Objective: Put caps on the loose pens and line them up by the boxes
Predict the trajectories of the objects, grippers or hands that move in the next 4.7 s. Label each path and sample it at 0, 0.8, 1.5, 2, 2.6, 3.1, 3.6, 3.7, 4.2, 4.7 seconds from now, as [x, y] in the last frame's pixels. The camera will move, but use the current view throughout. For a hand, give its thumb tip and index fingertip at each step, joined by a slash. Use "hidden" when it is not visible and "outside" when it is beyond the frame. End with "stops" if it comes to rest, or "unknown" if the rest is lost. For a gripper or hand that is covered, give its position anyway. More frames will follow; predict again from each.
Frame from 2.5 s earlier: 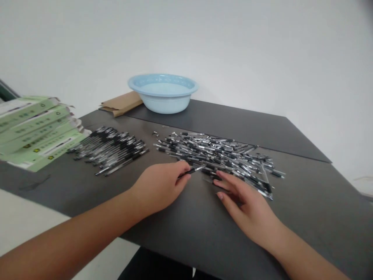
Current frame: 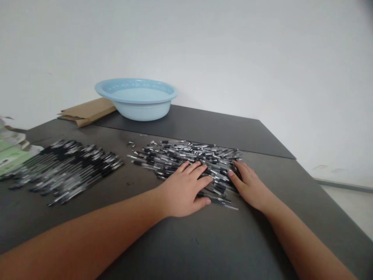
left hand: [211, 202]/[213, 179] [205, 190]/[206, 186] [198, 187]/[201, 182] [205, 199]/[199, 195] [207, 200]/[200, 200] [207, 198]/[204, 198] [207, 196]/[202, 196] [209, 196]/[203, 196] [206, 185]/[207, 182] [206, 182]/[202, 183]
right hand: [230, 172]/[232, 162] [223, 196]/[218, 195] [226, 189]/[223, 191] [223, 203]/[222, 207] [226, 205]/[221, 207] [219, 203]/[215, 204] [217, 201]/[212, 200] [216, 201]/[211, 201] [229, 179]/[227, 177] [224, 180]/[227, 186]

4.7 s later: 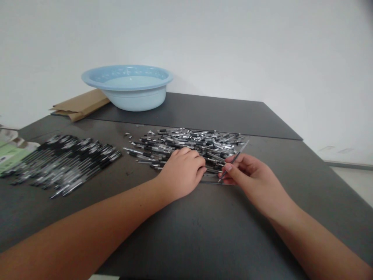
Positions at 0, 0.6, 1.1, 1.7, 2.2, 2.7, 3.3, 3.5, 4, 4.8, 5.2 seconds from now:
clear pen with black grip: hidden [203, 160] [203, 160] [200, 169] [202, 173] [197, 184] [207, 216] [209, 225] [216, 238] [219, 235] [219, 234]
thin black ink refill: [234, 161] [243, 154] [234, 168] [280, 181] [272, 182] hidden hidden hidden hidden hidden hidden
left hand: [205, 168]/[202, 169] [205, 161]/[204, 159] [208, 162]/[203, 158] [216, 178]/[211, 169] [218, 182]/[217, 174] [216, 187]/[212, 186] [223, 219]/[210, 214] [228, 229]/[212, 219] [235, 244]/[217, 225] stops
right hand: [224, 164]/[227, 170] [238, 158]/[241, 139] [228, 168]/[225, 156] [261, 186]/[251, 178] [250, 186]/[243, 179] [227, 208]/[221, 162] [198, 139]/[195, 138] [190, 131]/[186, 130] [190, 134]/[186, 136] stops

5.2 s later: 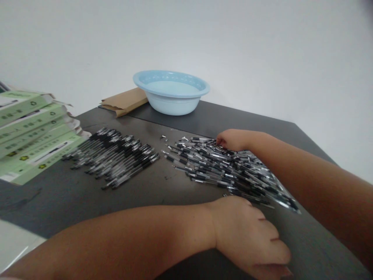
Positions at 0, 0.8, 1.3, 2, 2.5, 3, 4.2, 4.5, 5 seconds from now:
clear pen with black grip: [268, 265] [249, 207] [242, 194] [243, 198] [248, 193] [248, 194] [247, 195] [247, 195] [250, 197]
small silver pen tip: [219, 143] [260, 167] [272, 197] [266, 199] [267, 198] [268, 199] [266, 199] [265, 199] [269, 199]
left hand: [288, 279]/[267, 252] [269, 213]/[255, 208] [256, 195]/[244, 194] [257, 200]/[250, 198] [255, 196]/[264, 186] [258, 198]/[257, 196] [259, 200]/[253, 196] [260, 202]/[252, 198] [264, 203]/[256, 197]
right hand: [225, 146]/[218, 147] [261, 170]/[258, 165] [276, 200]/[277, 198] [271, 206]/[269, 203] [271, 203]/[269, 201] [270, 205]/[264, 200] [270, 205]/[265, 199] [268, 204]/[264, 203] [275, 202]/[266, 201]

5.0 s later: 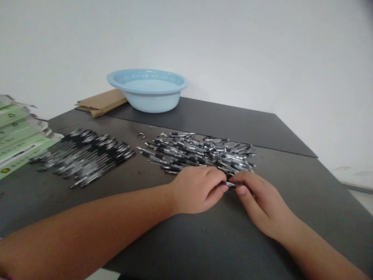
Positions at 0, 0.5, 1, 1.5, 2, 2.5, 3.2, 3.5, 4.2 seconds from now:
clear pen with black grip: [216, 184] [221, 202] [223, 207] [219, 192] [216, 175] [221, 180] [221, 183] [220, 183] [138, 181]
small silver pen tip: [232, 185] [237, 208] [238, 212] [235, 194] [231, 179] hidden hidden hidden hidden
clear pen cap with black clip: hidden hidden [195, 135] [240, 157] [243, 181] [237, 182] [243, 188] [240, 187] [154, 175]
left hand: [226, 189]/[222, 185] [237, 212]/[221, 203] [239, 217]/[223, 206] [226, 197]/[222, 194] [219, 179]/[225, 175] [222, 183]/[227, 176] [223, 186]/[222, 188] [221, 186]/[223, 187] [144, 185]/[144, 183]
right hand: [237, 187]/[231, 187] [204, 142]/[201, 141] [191, 139]/[195, 138] [237, 160]/[239, 156] [243, 182]/[237, 177] [240, 186]/[233, 179] [251, 188]/[239, 183] [249, 187]/[236, 183] [243, 197]/[226, 181]

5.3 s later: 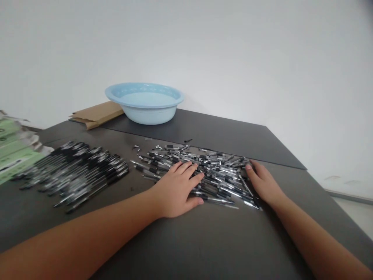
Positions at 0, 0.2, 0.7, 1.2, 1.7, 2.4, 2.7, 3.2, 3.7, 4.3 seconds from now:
left hand: [203, 201]/[204, 175] [203, 201]/[204, 178] [202, 201]/[202, 180] [203, 202]/[200, 188] [203, 202]/[202, 187] [202, 186]/[201, 179] [207, 200]/[203, 182] [203, 204]/[199, 190] [202, 203]/[200, 190] [200, 204]/[203, 190]
right hand: [247, 166]/[247, 160] [228, 151]/[227, 146] [187, 143]/[183, 143] [200, 152]/[199, 152] [221, 152]/[218, 151] [181, 121]/[181, 118] [183, 134]/[182, 128] [188, 156]/[184, 147] [158, 142]/[156, 138] [139, 158]/[126, 155]

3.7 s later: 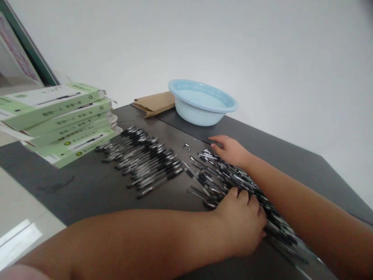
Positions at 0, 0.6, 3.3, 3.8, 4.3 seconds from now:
right hand: [212, 145]/[207, 140] [192, 156]/[180, 150] [183, 161]/[188, 161] [236, 161]/[237, 171] unknown

